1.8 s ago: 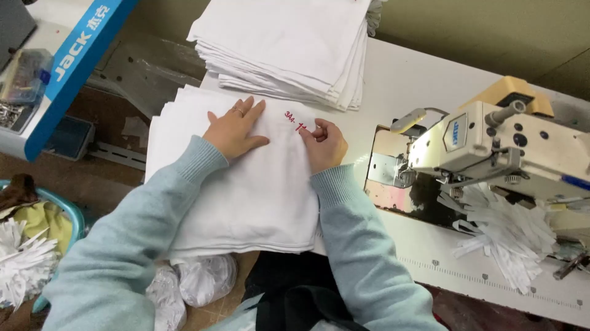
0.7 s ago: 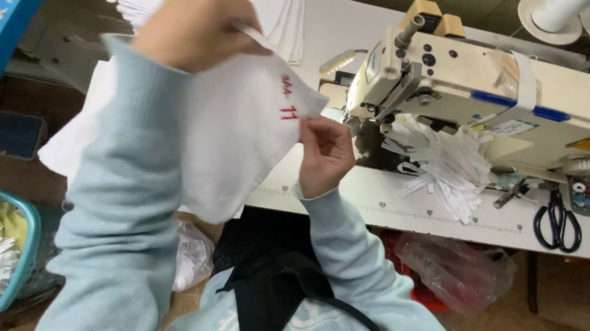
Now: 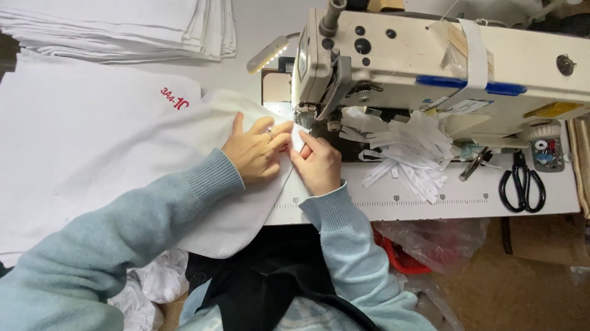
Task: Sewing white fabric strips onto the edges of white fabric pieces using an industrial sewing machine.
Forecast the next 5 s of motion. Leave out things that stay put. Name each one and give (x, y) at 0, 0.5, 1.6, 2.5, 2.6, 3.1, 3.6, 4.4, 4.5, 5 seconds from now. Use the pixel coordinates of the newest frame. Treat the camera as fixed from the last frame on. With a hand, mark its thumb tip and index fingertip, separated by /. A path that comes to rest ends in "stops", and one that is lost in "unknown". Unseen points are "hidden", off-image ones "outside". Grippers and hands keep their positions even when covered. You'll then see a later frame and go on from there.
white cloth marked 3A4-11: (203, 165) (190, 162) (177, 187) stops
white fabric strip: hidden hidden (321, 204) (314, 211) (312, 218) (301, 237) (317, 224) (308, 237) (305, 241) (300, 254)
left hand: (272, 164)/(288, 135) (264, 185)/(284, 170) (312, 180)/(290, 180) (294, 190)/(296, 168) (295, 188)/(300, 166) (308, 202)/(304, 198) (309, 219)/(301, 178) (305, 223)/(289, 174) (305, 224)/(289, 175) (306, 230)/(292, 175)
right hand: (291, 150)/(300, 131) (364, 131)/(372, 126) (329, 219)/(330, 216) (337, 232)/(345, 240) (329, 251)/(347, 263) (307, 274)/(305, 276) (322, 213)/(326, 214) (317, 221)/(319, 214) (318, 223)/(321, 217) (323, 245)/(313, 232)

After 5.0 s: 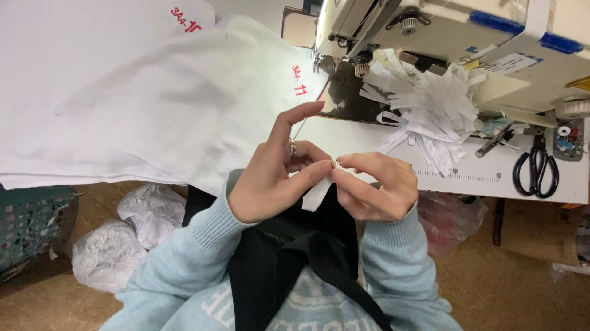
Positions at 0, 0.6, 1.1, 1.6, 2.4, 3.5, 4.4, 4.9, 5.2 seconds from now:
white cloth marked 3A4-11: (189, 106) (189, 106) (196, 104) (194, 109) (200, 99) (199, 93) (207, 89) (209, 100) (206, 97)
white fabric strip: (318, 190) (321, 161) (330, 78) hidden hidden hidden hidden hidden hidden
left hand: (329, 165)/(320, 105) (324, 135)/(312, 107) (312, 94)/(313, 86) (307, 103)/(311, 88) (300, 88)/(317, 71) (299, 80)/(309, 70) (297, 84)/(306, 76) (249, 46)/(247, 12) (217, 35)/(205, 16)
right hand: (344, 183)/(333, 171) (335, 139)/(333, 135) (332, 77)/(337, 74) (311, 85)/(314, 83) (318, 86)/(316, 70) (350, 53)/(327, 55) (346, 59)/(334, 63) (290, 139)/(295, 124) (266, 154)/(266, 136)

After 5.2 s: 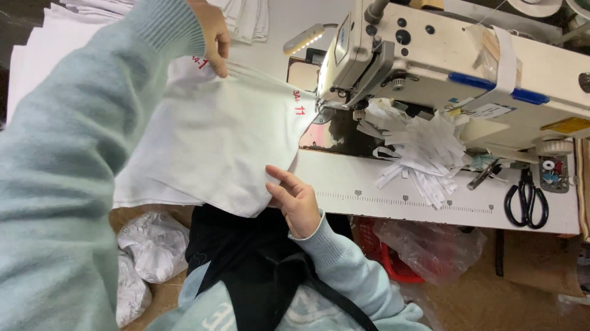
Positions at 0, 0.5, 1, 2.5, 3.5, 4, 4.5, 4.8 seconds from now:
white cloth marked 3A4-11: (217, 133) (145, 83) outside outside outside outside outside hidden
white cloth marked 3A4-10: (78, 78) (78, 78) (78, 78) (118, 122) (212, 106) (234, 105) (223, 115) (223, 115)
white fabric strip: hidden hidden hidden hidden hidden hidden (438, 131) (392, 184)
right hand: (270, 185)/(269, 167) (254, 154)/(261, 100) outside (189, 56)/(191, 60) (317, 119)/(322, 109) (414, 137)/(430, 132) (443, 142)/(445, 143) (413, 174)/(410, 171)

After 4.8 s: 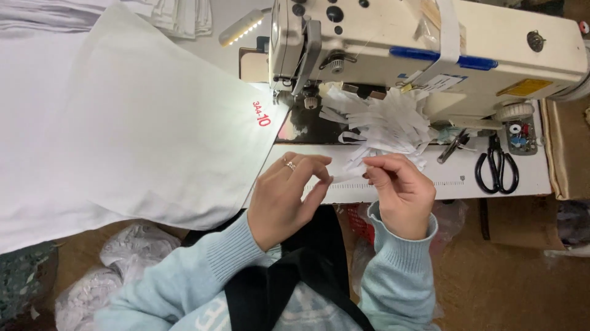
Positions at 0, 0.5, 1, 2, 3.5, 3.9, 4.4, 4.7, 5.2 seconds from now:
white cloth marked 3A4-10: (166, 124) (166, 124) (166, 124) (166, 124) (158, 135) (155, 124) (143, 126) (143, 126) (149, 111)
white fabric strip: (348, 177) (328, 175) (304, 187) (304, 191) (295, 133) hidden hidden hidden hidden
left hand: (329, 182)/(327, 176) (320, 187)/(307, 174) (286, 167)/(293, 164) (293, 188)/(285, 150) (261, 136)/(264, 120) (261, 131)/(270, 121) (258, 130)/(269, 118) (261, 129)/(270, 115) (253, 117)/(270, 101)
right hand: (370, 164)/(366, 162) (334, 168)/(332, 162) (308, 205)/(317, 203) (303, 178)/(312, 163) (290, 138)/(292, 135) (279, 109)/(283, 106) (280, 112)/(274, 111) (276, 121)/(274, 115) (279, 116)/(272, 103)

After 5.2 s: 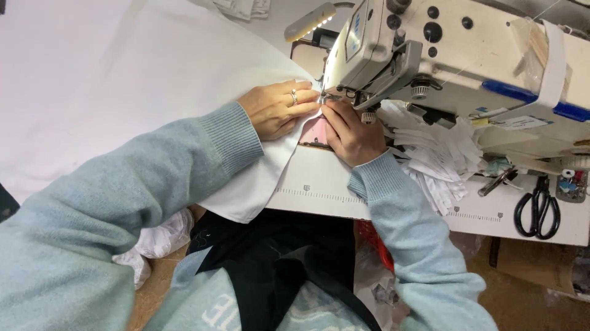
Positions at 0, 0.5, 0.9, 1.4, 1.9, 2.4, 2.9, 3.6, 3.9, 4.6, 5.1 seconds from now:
white cloth marked 3A4-10: (194, 97) (197, 94) (190, 94) (196, 94) (198, 97) (195, 104) outside outside stops
white cloth marked 3A4-9: (51, 92) (51, 92) (51, 92) (51, 92) (51, 92) (51, 92) (51, 92) (51, 92) (51, 92) (174, 86) (203, 82)
left hand: (297, 118)/(319, 104) (298, 117)/(316, 107) (297, 112)/(312, 104) (300, 115)/(308, 111) (280, 94)/(287, 88) (136, 89)/(93, 66) outside outside (59, 55)/(58, 19) outside (299, 128)/(317, 105)
right hand: (326, 122)/(322, 108) (339, 117)/(332, 111) (353, 97)/(345, 94) (348, 95)/(350, 98) (315, 159)/(314, 148) (251, 170)/(254, 149) outside outside (193, 26)/(203, 12) (298, 120)/(306, 121) (316, 122)/(327, 114)

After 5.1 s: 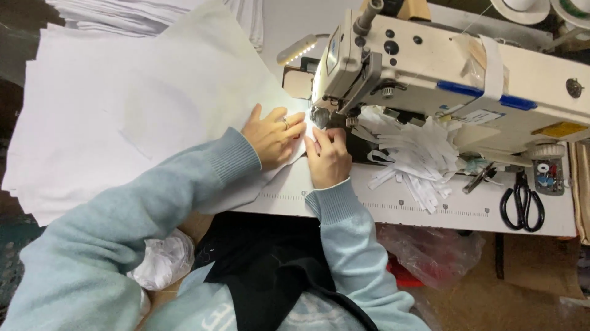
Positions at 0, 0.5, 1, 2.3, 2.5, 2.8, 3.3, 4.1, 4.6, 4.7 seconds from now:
white cloth marked 3A4-9: (207, 106) (229, 104) (240, 131) stops
white fabric strip: hidden hidden hidden (321, 190) (319, 194) (329, 195) (332, 192) (321, 217) (328, 192) (325, 191)
left hand: (291, 145)/(306, 124) (265, 193)/(284, 175) (280, 215)/(302, 195) (323, 172)/(315, 169) (325, 179)/(313, 173) (327, 190)/(317, 181) (322, 194)/(319, 184) (327, 200)/(319, 186) (326, 184)/(315, 173) (324, 180)/(318, 172)
right hand: (306, 138)/(315, 130) (403, 154)/(408, 153) (424, 150)/(434, 147) (329, 235)/(320, 233) (333, 214)/(335, 211) (340, 184)/(348, 185) (338, 182)/(352, 176) (335, 203)/(334, 204) (337, 190)/(334, 174) (330, 184)/(326, 176)

